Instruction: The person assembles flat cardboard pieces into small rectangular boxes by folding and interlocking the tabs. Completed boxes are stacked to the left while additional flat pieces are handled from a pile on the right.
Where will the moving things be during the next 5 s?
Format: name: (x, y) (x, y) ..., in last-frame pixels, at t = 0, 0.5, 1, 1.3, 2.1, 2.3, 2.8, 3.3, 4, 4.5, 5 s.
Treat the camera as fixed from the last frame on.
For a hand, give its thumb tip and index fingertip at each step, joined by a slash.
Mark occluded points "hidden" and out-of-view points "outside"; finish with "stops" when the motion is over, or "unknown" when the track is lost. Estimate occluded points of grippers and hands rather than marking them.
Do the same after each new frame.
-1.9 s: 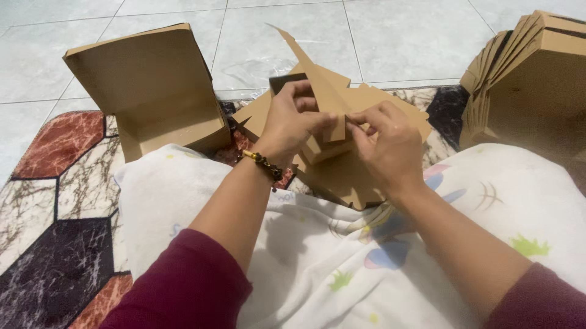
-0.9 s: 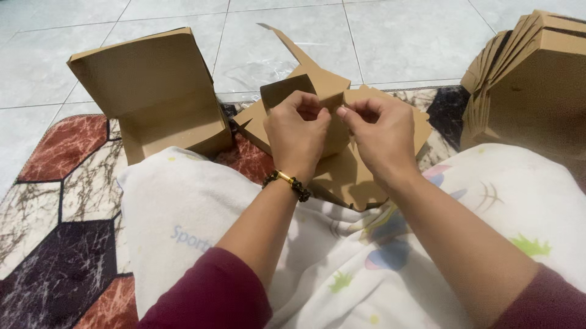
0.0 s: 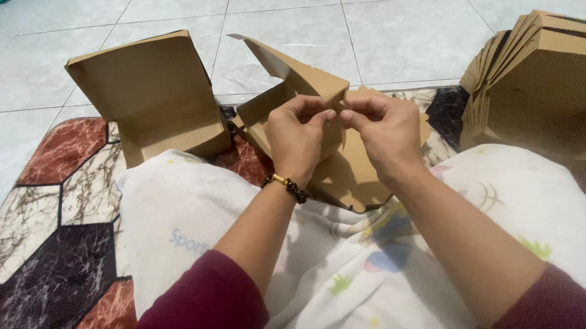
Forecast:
brown cardboard clamshell box: (293, 102) (290, 103) (293, 104) (283, 110) (282, 115) (285, 109) (299, 108) (320, 123) (318, 115) (321, 120) (323, 114)
left hand: (328, 112)/(323, 106) (328, 109)/(329, 105) (330, 119)/(334, 117) (330, 105)/(329, 108) (348, 111)/(342, 112) (333, 105)/(333, 109) (343, 94)/(349, 95) (343, 63)/(341, 81) (284, 166)/(290, 169) (302, 160)/(300, 161) (361, 173)/(352, 159)
right hand: (345, 115)/(344, 107) (347, 108)/(349, 101) (346, 120)/(349, 117) (341, 114)/(346, 107) (345, 120)/(350, 110) (343, 123)/(355, 101) (347, 115)/(349, 122) (357, 139)/(348, 128) (368, 166)/(359, 154) (355, 162)/(360, 158) (375, 146)/(371, 143)

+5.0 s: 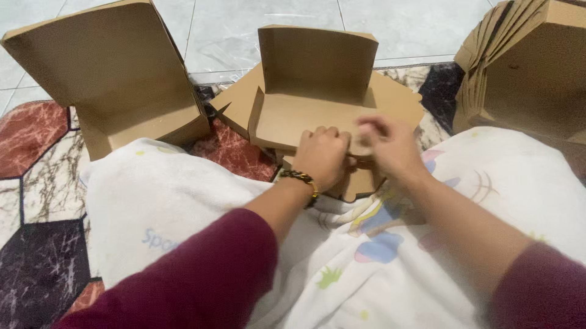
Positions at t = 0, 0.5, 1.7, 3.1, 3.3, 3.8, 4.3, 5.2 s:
brown cardboard clamshell box: (313, 97) (312, 99) (283, 87) (282, 107) (283, 108) (281, 107) (280, 105) (313, 174)
left hand: (354, 161)/(343, 146) (359, 147)/(355, 153) (343, 150)/(338, 149) (343, 157)/(339, 160) (346, 157)/(342, 158) (346, 152)/(343, 155) (351, 129)/(360, 114) (343, 134)/(342, 135)
right hand: (368, 132)/(364, 128) (365, 141)/(372, 148) (351, 146)/(350, 153) (353, 157)/(354, 158) (354, 154)/(354, 156) (346, 149)/(351, 152) (363, 139)/(366, 138) (372, 153)/(373, 150)

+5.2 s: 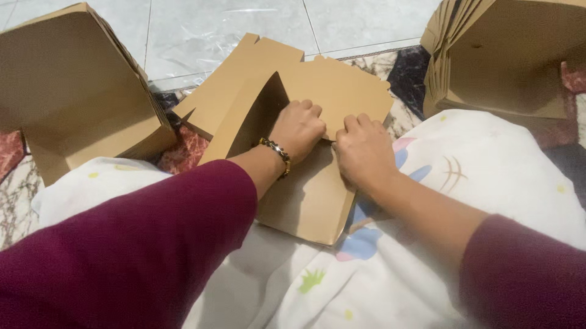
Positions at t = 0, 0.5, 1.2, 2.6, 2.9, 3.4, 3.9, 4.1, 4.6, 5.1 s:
brown cardboard clamshell box: (288, 174) (309, 151) (309, 155) (304, 164) (301, 141) (297, 84) (272, 75) (260, 83) (311, 127) (300, 141)
left hand: (316, 130)/(315, 131) (308, 97)/(308, 95) (248, 97)/(244, 90) (231, 102)/(244, 94) (242, 96)/(226, 83) (224, 75)/(257, 80) (208, 59)/(242, 58) (185, 54)/(241, 53) (253, 75)/(258, 55) (253, 110)/(265, 105)
right hand: (345, 148)/(347, 145) (348, 129)/(381, 99) (358, 98)/(358, 70) (345, 97)/(329, 85) (371, 91)/(357, 71) (381, 59)/(389, 54) (296, 102)/(322, 83) (294, 74)/(281, 90) (355, 102)/(327, 90) (314, 99)/(311, 102)

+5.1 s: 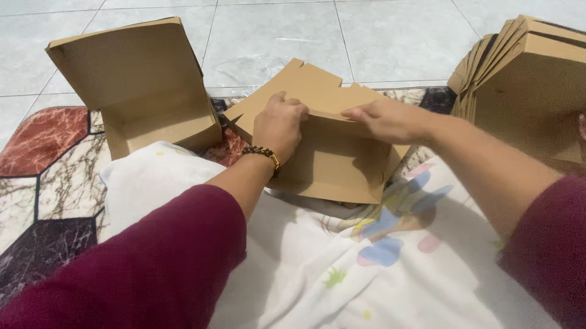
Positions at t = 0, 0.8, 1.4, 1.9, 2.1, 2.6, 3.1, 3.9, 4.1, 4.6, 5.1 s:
brown cardboard clamshell box: (331, 154) (333, 150) (334, 151) (281, 89) (225, 70) (127, 75) (130, 95) stops
left hand: (292, 122)/(303, 118) (294, 118)/(268, 82) (287, 119)/(289, 126) (214, 76)/(225, 79) (145, 53)/(159, 50) (92, 109)/(103, 107) (111, 146)/(109, 132) (192, 112)/(188, 102) (266, 135)/(261, 125) (293, 160)/(292, 162) (284, 148)/(296, 162)
right hand: (350, 117)/(344, 120) (404, 91)/(395, 90) (390, 122)/(385, 122) (286, 175)/(281, 119) (279, 157)/(247, 125) (186, 127)/(162, 120) (192, 140)/(175, 139) (273, 158)/(267, 124) (310, 186)/(312, 148) (335, 194)/(337, 166) (335, 195)/(334, 168)

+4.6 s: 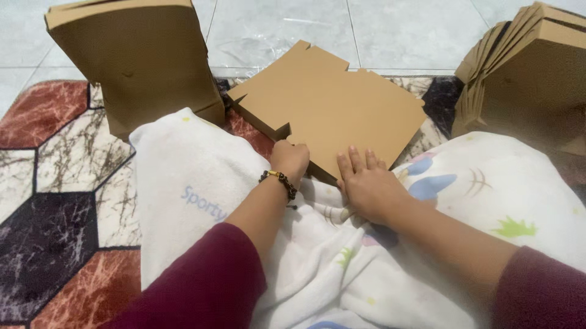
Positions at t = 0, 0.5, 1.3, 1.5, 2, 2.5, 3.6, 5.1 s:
flat die-cut cardboard sheet: (330, 108) (330, 108) (330, 111) (331, 107) (334, 84) (328, 87) (329, 105) (322, 93)
left hand: (300, 146)/(298, 148) (291, 134)/(302, 148) (280, 125)/(297, 138) (276, 121)/(294, 128) (273, 117)/(301, 121) (281, 125)/(290, 121) (296, 145)/(291, 153) (305, 136)/(304, 133)
right hand: (341, 182)/(344, 154) (341, 182)/(341, 156) (338, 185)/(331, 153) (327, 182)/(337, 153) (369, 109)/(357, 92) (388, 92)/(380, 91) (377, 156)/(373, 144) (320, 151)/(327, 149)

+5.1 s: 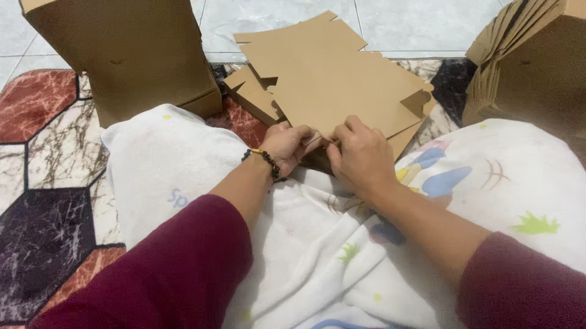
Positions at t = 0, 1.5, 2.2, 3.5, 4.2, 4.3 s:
flat die-cut cardboard sheet: (330, 82) (334, 84) (337, 91) (339, 102) (334, 111) (333, 111)
left hand: (311, 129)/(310, 125) (312, 129)/(317, 134) (323, 114)/(323, 123) (339, 152)/(328, 105) (335, 170)/(324, 114) (347, 126)/(346, 107)
right hand: (328, 145)/(336, 142) (325, 162)/(330, 139) (354, 126)/(358, 124) (415, 126)/(427, 125) (386, 129)/(399, 122) (387, 123)/(400, 115)

